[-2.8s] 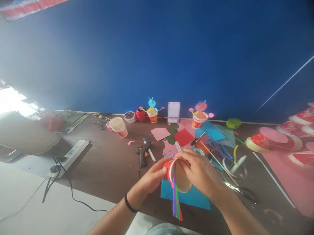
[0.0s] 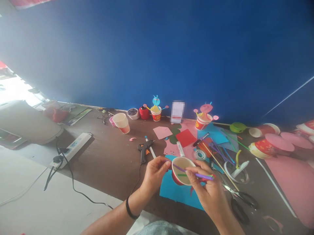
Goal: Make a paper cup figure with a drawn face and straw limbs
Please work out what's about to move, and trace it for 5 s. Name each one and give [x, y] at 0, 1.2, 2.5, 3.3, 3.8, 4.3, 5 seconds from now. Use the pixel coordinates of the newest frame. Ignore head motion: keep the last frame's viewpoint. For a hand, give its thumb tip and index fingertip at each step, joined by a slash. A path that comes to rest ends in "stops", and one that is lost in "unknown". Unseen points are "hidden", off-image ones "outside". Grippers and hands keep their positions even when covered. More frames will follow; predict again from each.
red paper cup: [183, 172] [185, 188] [179, 167] [176, 164] stops
bundle of purple, green and red straws: [195, 174] [188, 183] [191, 178] [179, 184] [182, 187] [182, 186] [183, 189]
left hand: [171, 162]/[171, 165] [178, 176]/[188, 166] [177, 163]/[175, 155] [173, 159]/[171, 154] [175, 162]/[171, 154] stops
right hand: [189, 171]/[186, 173] [185, 184]/[179, 170] [188, 155]/[190, 156] [182, 157]/[183, 160] [177, 161]/[174, 160] [177, 161]/[176, 162] [178, 162]/[177, 163]

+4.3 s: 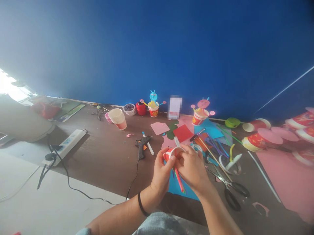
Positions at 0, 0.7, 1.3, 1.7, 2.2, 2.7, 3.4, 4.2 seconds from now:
red paper cup: [172, 156] [172, 157] [173, 157] [173, 158] [176, 162] [175, 166] [178, 173] [173, 170]
bundle of purple, green and red straws: [179, 180] [180, 182] [180, 182] [181, 187] [184, 190] [189, 199] [174, 189] [164, 165]
left hand: [173, 156]/[169, 149] [174, 157]/[170, 150] [174, 158]/[170, 150] [177, 161]/[173, 152] [180, 167]/[178, 155] [183, 179]/[181, 156] [176, 171]/[177, 158] [169, 155]/[176, 163]
right hand: [174, 156]/[174, 156] [175, 157]/[175, 158] [176, 157]/[176, 159] [178, 159]/[175, 159] [179, 161]/[175, 161] [178, 165]/[174, 166] [190, 158]/[187, 155] [189, 155]/[187, 161]

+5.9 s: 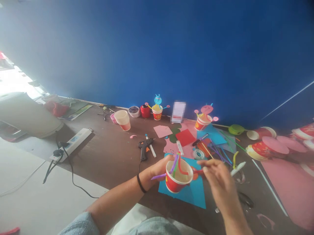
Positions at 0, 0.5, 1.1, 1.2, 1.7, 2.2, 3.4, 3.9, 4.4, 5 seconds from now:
red paper cup: [178, 178] [181, 180] [180, 184] [181, 183] [179, 169] [176, 168] [175, 166] [176, 168] stops
bundle of purple, green and red straws: [176, 165] [189, 172] [188, 182] [190, 180] [181, 158] [178, 154] [176, 150] [177, 154] [177, 161] [177, 155]
left hand: [178, 155]/[186, 170] [169, 155]/[186, 166] [189, 209]/[192, 185] [189, 210]/[191, 178] [186, 187]/[184, 163] [183, 182]/[183, 164] [182, 182]/[181, 169] [181, 186]/[181, 167] [181, 192]/[183, 167] [184, 187]/[181, 164]
right hand: [205, 166]/[204, 162] [185, 173]/[181, 174] [186, 183]/[184, 184] [187, 182]/[185, 183] [199, 169]/[196, 159] [194, 173]/[190, 177] [193, 172]/[185, 167] [193, 174]/[189, 175] [192, 178]/[192, 182] [191, 176]/[187, 174]

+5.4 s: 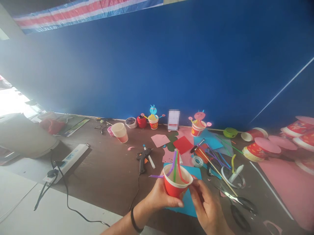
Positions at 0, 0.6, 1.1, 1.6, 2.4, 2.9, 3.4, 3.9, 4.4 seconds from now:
red paper cup: [177, 182] [179, 192] [177, 190] [176, 192] [177, 186] [176, 185] [176, 193] [174, 194] [177, 183]
bundle of purple, green and red straws: [176, 164] [174, 171] [173, 173] [172, 171] [174, 169] [175, 168] [170, 175] [169, 176] [176, 164]
left hand: [182, 210]/[184, 177] [177, 174]/[176, 171] [179, 173]/[179, 176] [177, 171]/[177, 175] [180, 170]/[180, 173] [180, 172]/[181, 171] [175, 187]/[188, 181] [179, 190]/[186, 183] [174, 165]/[181, 160]

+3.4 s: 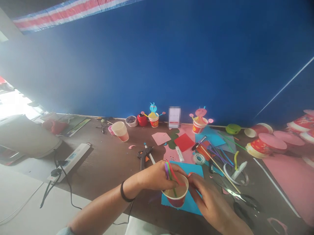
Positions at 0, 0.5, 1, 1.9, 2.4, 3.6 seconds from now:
red paper cup: [176, 191] [175, 192] [178, 181] [178, 187] [178, 183] [179, 187]
bundle of purple, green and red straws: [170, 174] [169, 174] [177, 162] [176, 172] [175, 172] [178, 170]
left hand: [175, 185]/[188, 179] [179, 188]/[186, 182] [174, 163]/[181, 158] [179, 163]/[178, 167] [177, 161]/[172, 169] [183, 163]/[180, 165]
right hand: [189, 186]/[187, 191] [188, 188]/[180, 188] [190, 180]/[187, 180] [190, 182]/[186, 184] [189, 182]/[189, 186] [179, 183]/[177, 170]

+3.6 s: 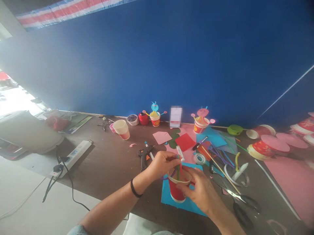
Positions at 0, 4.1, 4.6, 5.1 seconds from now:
red paper cup: [179, 185] [177, 165] [181, 168] [187, 187]
bundle of purple, green and red straws: [179, 168] [176, 146] [183, 153] [188, 160]
left hand: [183, 162]/[180, 164] [187, 180]/[185, 161] [190, 181]/[185, 161] [183, 193]/[182, 164]

